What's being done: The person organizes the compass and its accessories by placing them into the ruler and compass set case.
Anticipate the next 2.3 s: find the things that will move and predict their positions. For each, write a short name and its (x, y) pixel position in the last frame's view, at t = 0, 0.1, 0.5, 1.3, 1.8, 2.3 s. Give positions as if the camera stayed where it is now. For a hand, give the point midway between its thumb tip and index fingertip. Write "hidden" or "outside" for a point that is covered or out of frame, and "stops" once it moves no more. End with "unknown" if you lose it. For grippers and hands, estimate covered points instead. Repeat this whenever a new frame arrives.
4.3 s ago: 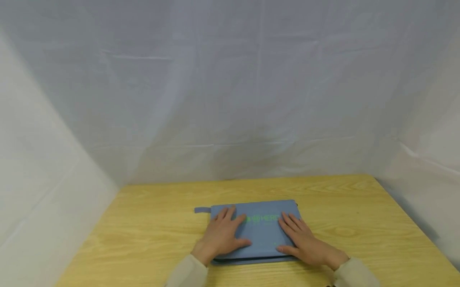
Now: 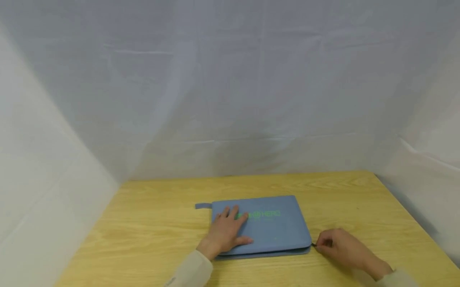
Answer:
right hand: (307, 246) (306, 249) (303, 258) (286, 263) (273, 263) (267, 263)

